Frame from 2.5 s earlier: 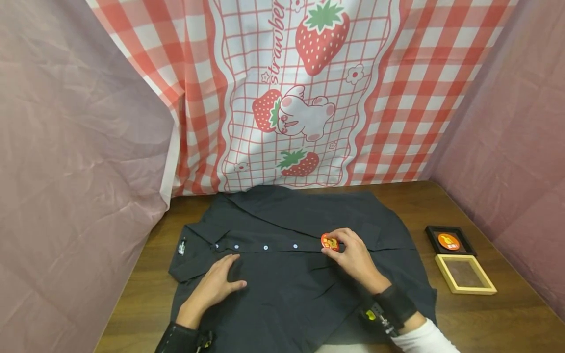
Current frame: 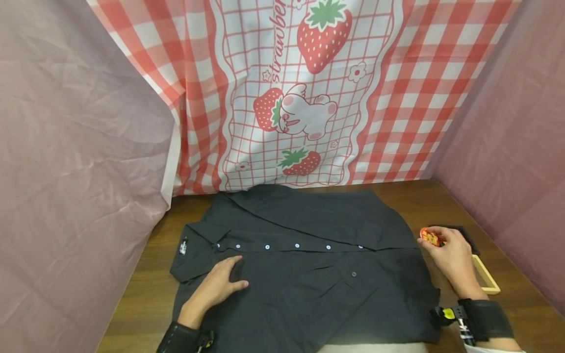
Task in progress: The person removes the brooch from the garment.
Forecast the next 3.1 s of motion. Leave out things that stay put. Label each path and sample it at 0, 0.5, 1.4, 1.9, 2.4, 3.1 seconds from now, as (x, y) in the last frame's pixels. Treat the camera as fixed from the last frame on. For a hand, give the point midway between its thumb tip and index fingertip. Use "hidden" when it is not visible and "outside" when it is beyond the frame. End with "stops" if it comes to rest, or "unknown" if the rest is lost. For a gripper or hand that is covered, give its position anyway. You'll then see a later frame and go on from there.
round red and yellow brooch: (429, 236) (450, 241) (462, 254) (462, 261) (460, 265) (461, 267)
right hand: (427, 235) (446, 240) (464, 253) (463, 259) (465, 265) (465, 268)

